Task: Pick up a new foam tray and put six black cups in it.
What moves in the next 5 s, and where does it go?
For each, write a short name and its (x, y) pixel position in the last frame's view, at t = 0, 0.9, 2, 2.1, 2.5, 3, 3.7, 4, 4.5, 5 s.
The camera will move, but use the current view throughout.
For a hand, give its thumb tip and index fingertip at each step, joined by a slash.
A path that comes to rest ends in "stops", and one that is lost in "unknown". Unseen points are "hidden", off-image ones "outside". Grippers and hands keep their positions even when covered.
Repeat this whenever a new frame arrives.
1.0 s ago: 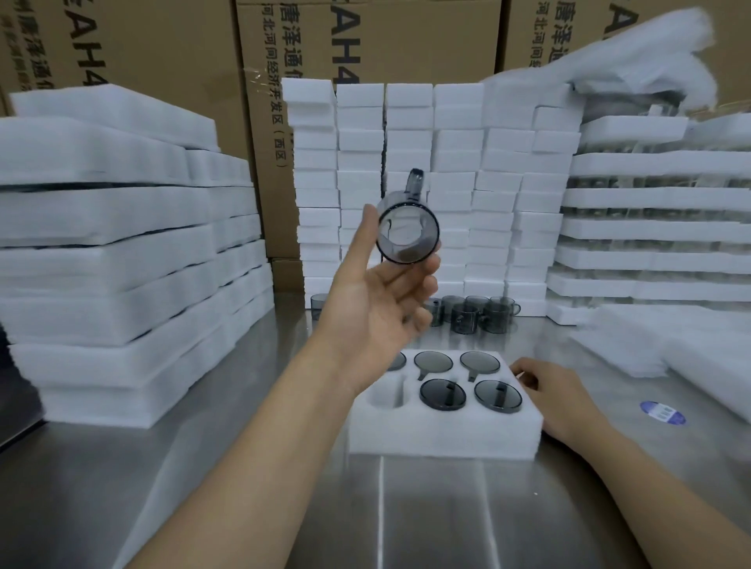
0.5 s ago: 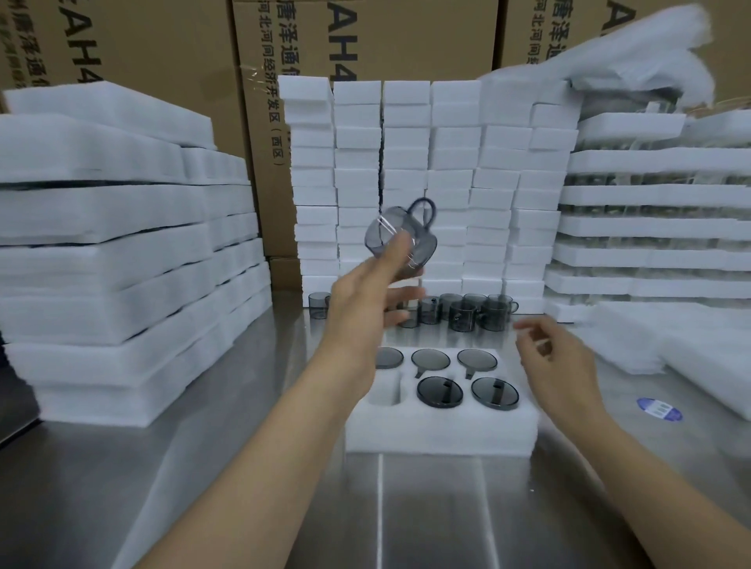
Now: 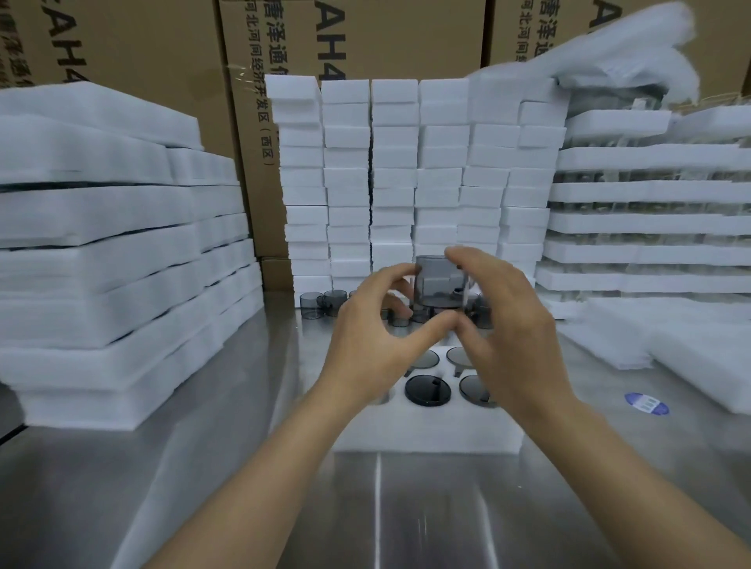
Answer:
smoky black glass cup: (440, 282) (441, 289) (389, 347) (399, 342) (409, 337) (371, 377) (372, 381) (374, 385) (375, 389) (376, 392)
left hand: (450, 309)/(421, 265) (441, 313)/(429, 254) (413, 314)/(364, 329) (414, 305)/(374, 322) (407, 333)/(396, 317) (392, 395)/(368, 368) (398, 374)/(381, 364) (399, 395)/(383, 373) (405, 345)/(393, 328) (389, 341)/(369, 317)
right hand: (458, 312)/(453, 253) (450, 320)/(459, 259) (387, 370)/(400, 321) (397, 350)/(404, 319) (430, 320)/(410, 341) (452, 335)/(448, 334) (447, 339)/(446, 347) (445, 345)/(444, 352) (425, 357)/(426, 332) (437, 358)/(442, 324)

